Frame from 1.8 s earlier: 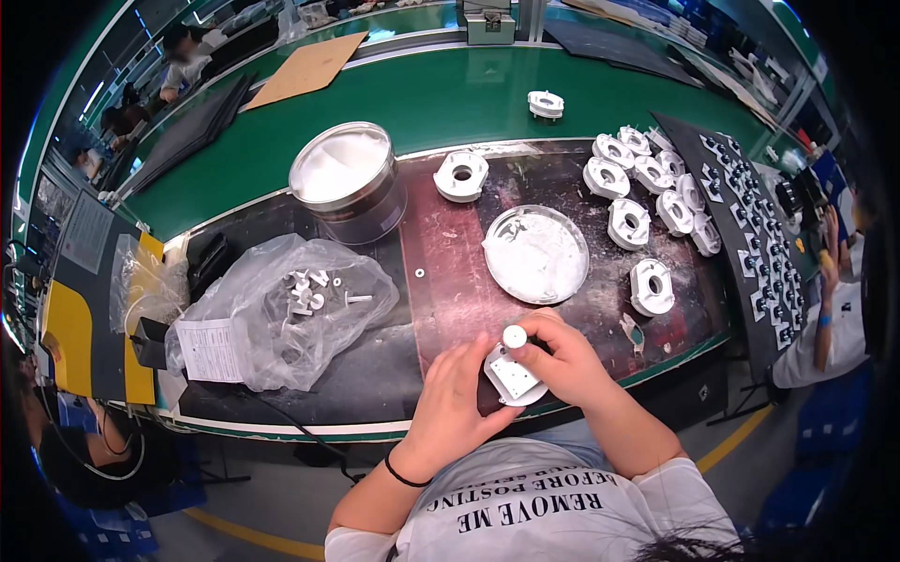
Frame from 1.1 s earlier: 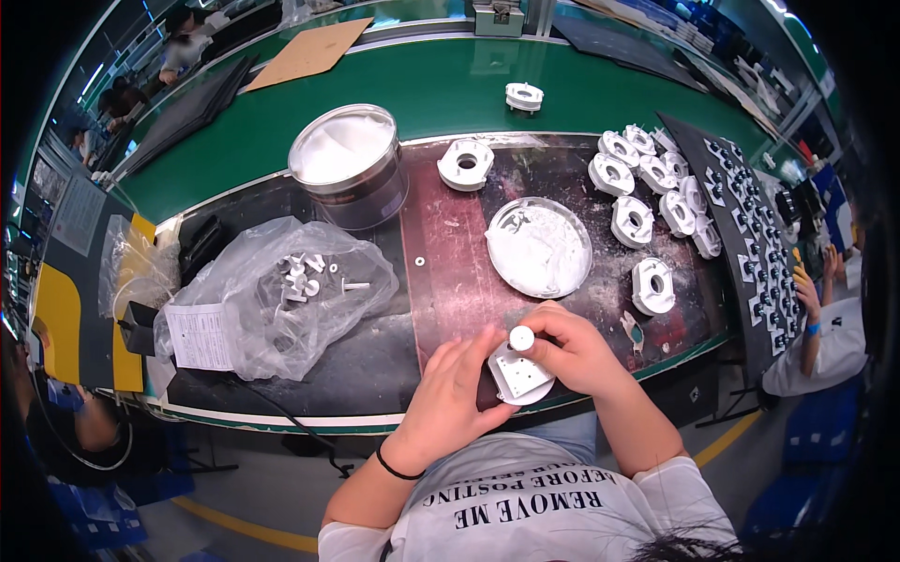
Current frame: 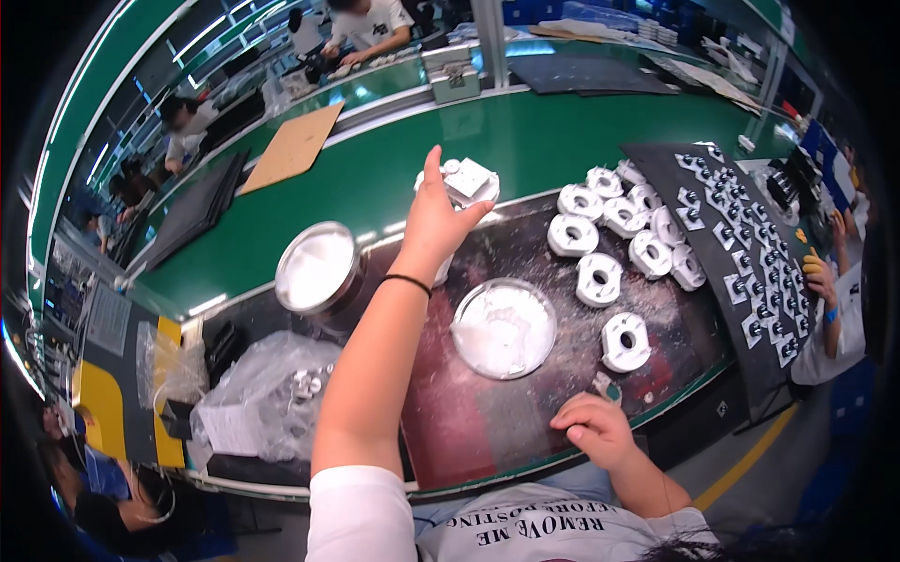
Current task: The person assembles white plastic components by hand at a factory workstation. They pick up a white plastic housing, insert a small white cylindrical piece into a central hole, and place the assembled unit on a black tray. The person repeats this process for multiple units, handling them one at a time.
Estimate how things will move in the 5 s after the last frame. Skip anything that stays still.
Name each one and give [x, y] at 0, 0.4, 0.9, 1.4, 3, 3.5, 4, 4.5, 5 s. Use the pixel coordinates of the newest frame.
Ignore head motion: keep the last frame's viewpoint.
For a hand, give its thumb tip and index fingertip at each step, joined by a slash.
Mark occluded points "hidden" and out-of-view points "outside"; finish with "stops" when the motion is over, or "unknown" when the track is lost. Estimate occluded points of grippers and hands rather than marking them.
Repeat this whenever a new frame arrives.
white plastic housing with square plate: [468, 184] [478, 180] [444, 190] stops
small white flat-headed pin: [451, 167] [464, 169] [430, 175] stops
white plastic housing: [420, 183] [420, 183] [435, 307] [452, 441] [475, 460] [481, 435] [460, 453] [471, 443] [476, 443]
square metal plate with black knob: hidden hidden hidden hidden hidden hidden hidden [511, 389] [485, 428]
left hand: [490, 209]/[432, 150] [493, 195]/[449, 146] [407, 195]/[405, 181] [463, 433]/[475, 429] [513, 462]/[473, 399] [514, 440]/[472, 377] [499, 447]/[460, 397] [498, 453]/[449, 398] [512, 463]/[459, 395]

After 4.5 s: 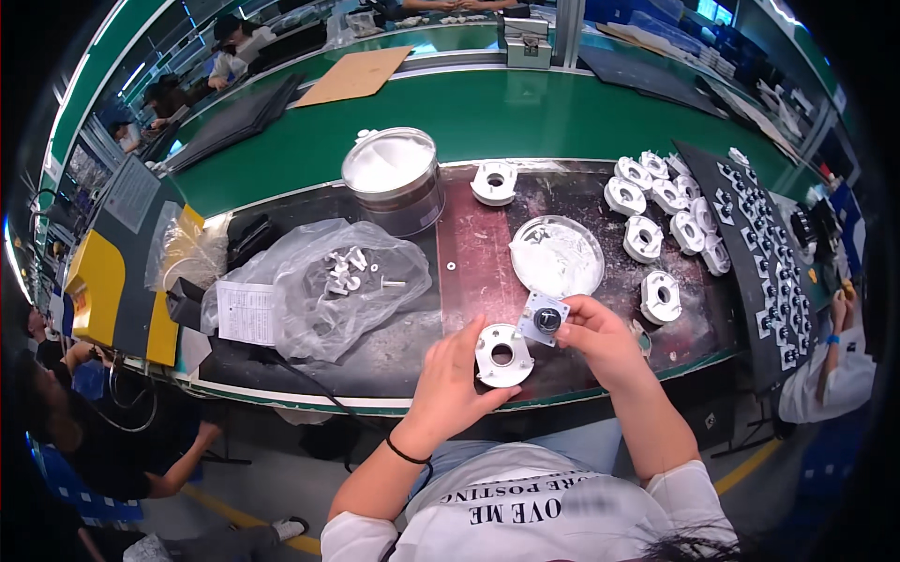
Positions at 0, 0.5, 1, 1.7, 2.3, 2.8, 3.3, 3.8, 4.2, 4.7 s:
white plastic housing: [502, 355] [509, 350] [511, 352] [514, 353] [515, 351] [515, 347] [516, 343] [516, 343] [520, 347] [532, 345]
square metal plate with black knob: [543, 319] [509, 344] [512, 348] [515, 348] [515, 348] [515, 346] [516, 341] [516, 344] [520, 346] [531, 344]
left hand: [512, 389]/[481, 313] [526, 399]/[493, 311] [520, 390]/[504, 328] [515, 386]/[500, 331] [515, 392]/[500, 332] [518, 399]/[492, 347] [518, 405]/[492, 336] [519, 407]/[492, 336] [508, 410]/[482, 332] [521, 402]/[492, 320]
right hand: [559, 332]/[550, 311] [543, 357]/[529, 348] [551, 368]/[533, 356] [540, 373]/[536, 345] [536, 374]/[537, 355] [527, 401]/[524, 372] [533, 386]/[534, 333] [530, 387]/[528, 339] [607, 367]/[616, 334] [620, 226]/[636, 244]

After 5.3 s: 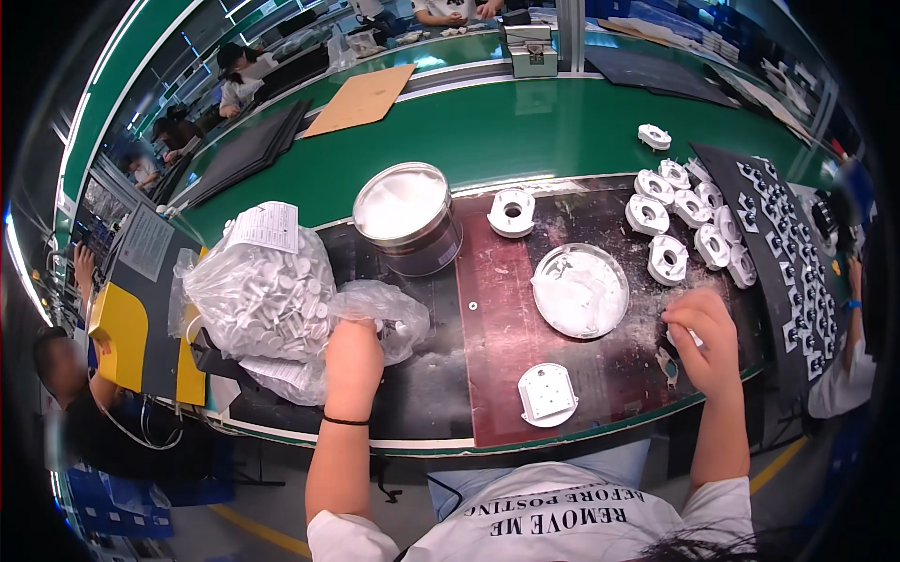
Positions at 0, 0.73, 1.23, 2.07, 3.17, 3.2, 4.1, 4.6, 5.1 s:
white plastic housing: [547, 395] [547, 395] [547, 395] [547, 395] [547, 395] [547, 395] [547, 395] [546, 394] [553, 357]
square metal plate with black knob: [547, 392] [547, 392] [547, 392] [547, 392] [547, 392] [547, 392] [547, 392] [547, 392] [554, 353]
small white flat-headed pin: hidden [588, 375] [622, 305] [620, 309] [617, 328] [614, 336] [598, 378] [548, 363] [545, 330]
left hand: [368, 329]/[366, 320] [554, 409]/[563, 401] [503, 406]/[503, 398] [490, 409]/[493, 402] [496, 411]/[498, 402] [500, 411]/[501, 401] [532, 414]/[537, 366] [551, 428]/[519, 347] [554, 403]/[519, 309]
right hand: [675, 327]/[672, 318] [576, 390]/[561, 371] [629, 316]/[633, 309] [629, 320]/[633, 316] [625, 334]/[618, 340] [623, 339]/[611, 348] [578, 401]/[570, 387] [546, 379]/[543, 365] [624, 402]/[622, 381]

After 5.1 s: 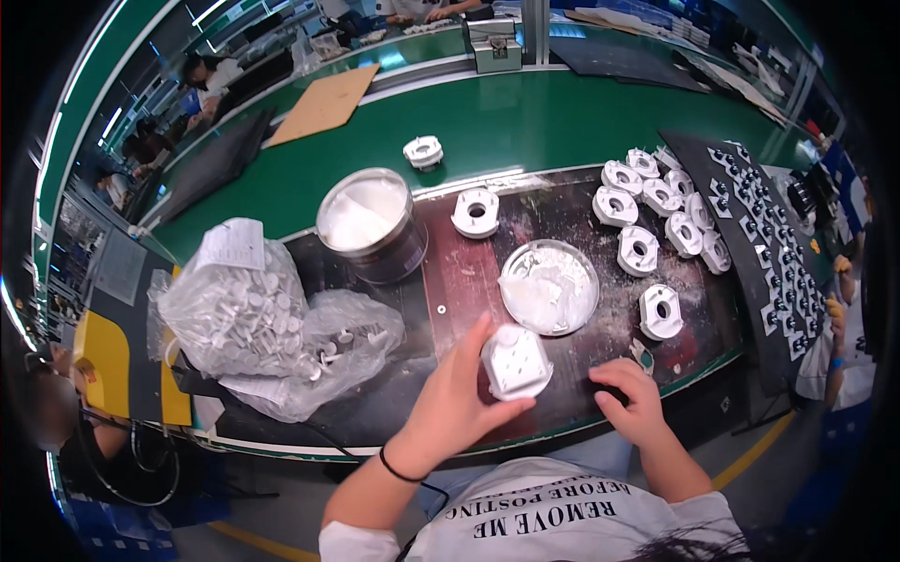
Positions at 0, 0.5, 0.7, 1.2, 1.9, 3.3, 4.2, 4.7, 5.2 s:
white plastic housing: [516, 364] [523, 141] [523, 142] [503, 125] [503, 125] [503, 125] hidden hidden hidden
square metal plate with black knob: [517, 360] [525, 137] [525, 133] [505, 118] [505, 118] hidden hidden hidden hidden
small white flat-headed pin: [508, 336] [542, 116] [537, 116] [490, 112] [490, 112] [490, 112] hidden hidden hidden
white plastic housing: [422, 152] [422, 152] [422, 152] [386, 161] [366, 163] [458, 322] [537, 394] stops
left hand: [527, 404]/[484, 313] [509, 171]/[469, 125] [494, 168]/[448, 116] [397, 170]/[387, 169] [361, 175]/[351, 179] [458, 367]/[448, 296] [541, 434]/[516, 354] [524, 431]/[500, 359] [519, 428]/[497, 357]
right hand: [600, 397]/[596, 376] [599, 400]/[595, 392] [600, 406]/[596, 397] [608, 402]/[604, 395] [612, 400]/[608, 394] [612, 404]/[613, 406] [550, 429]/[558, 409] [777, 346]/[787, 342] [763, 343]/[780, 340]

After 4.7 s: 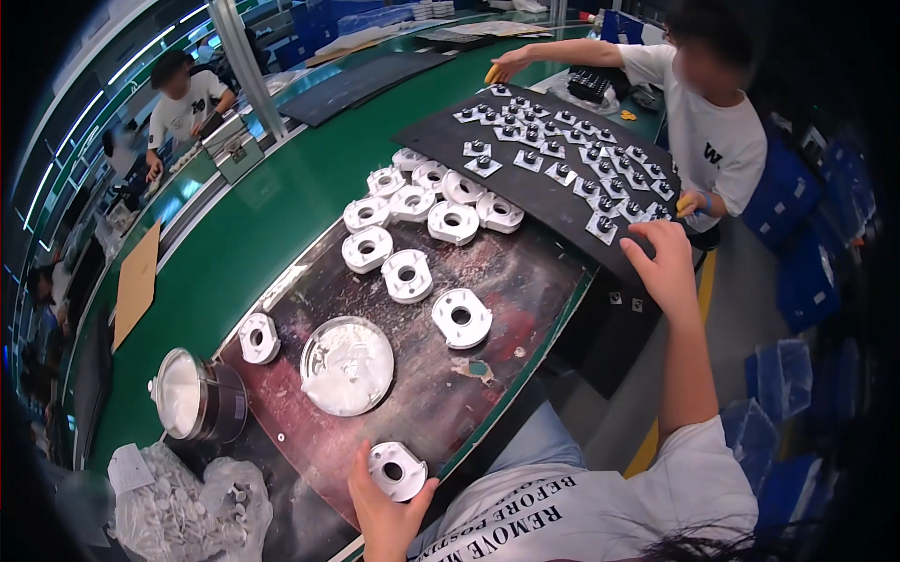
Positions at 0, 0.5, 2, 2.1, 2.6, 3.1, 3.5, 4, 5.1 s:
large black tray of metal plates: [548, 166] [555, 165] [565, 171] [564, 171] [561, 175] stops
square metal plate with black knob: [603, 226] [597, 227] [597, 227] [596, 229] [592, 237] [591, 242] [590, 245] [584, 252] [572, 260]
left hand: [427, 487]/[351, 450] [421, 488]/[348, 449] [415, 488]/[351, 448] [415, 487]/[351, 447] [419, 490]/[352, 451] [421, 492]/[352, 452] [422, 493]/[354, 453] [430, 493]/[351, 450] [405, 479]/[337, 443]
right hand: [626, 245]/[636, 232] [611, 250]/[629, 233] [629, 274]/[619, 266] [629, 277]/[620, 270] [629, 286]/[618, 282] [631, 292]/[618, 286] [632, 297]/[620, 290] [637, 286]/[629, 265] [631, 282]/[634, 252]

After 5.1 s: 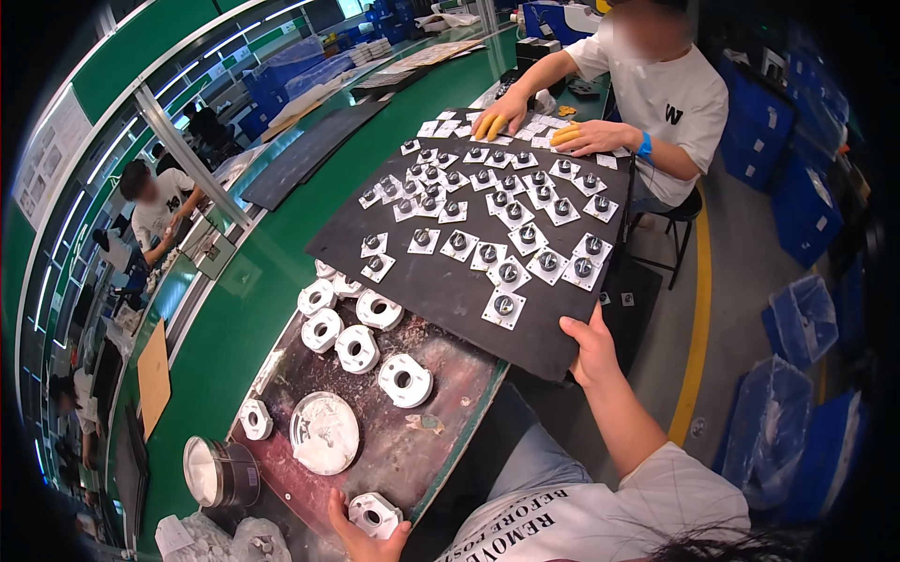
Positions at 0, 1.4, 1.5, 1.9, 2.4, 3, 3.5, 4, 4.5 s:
right hand: [562, 320]/[570, 282] [562, 318]/[568, 279] [560, 318]/[567, 279] [562, 317]/[568, 280] [563, 318]/[568, 279] [568, 308]/[571, 277] [579, 324]/[594, 293] [519, 319]/[535, 289] [508, 319]/[519, 278]

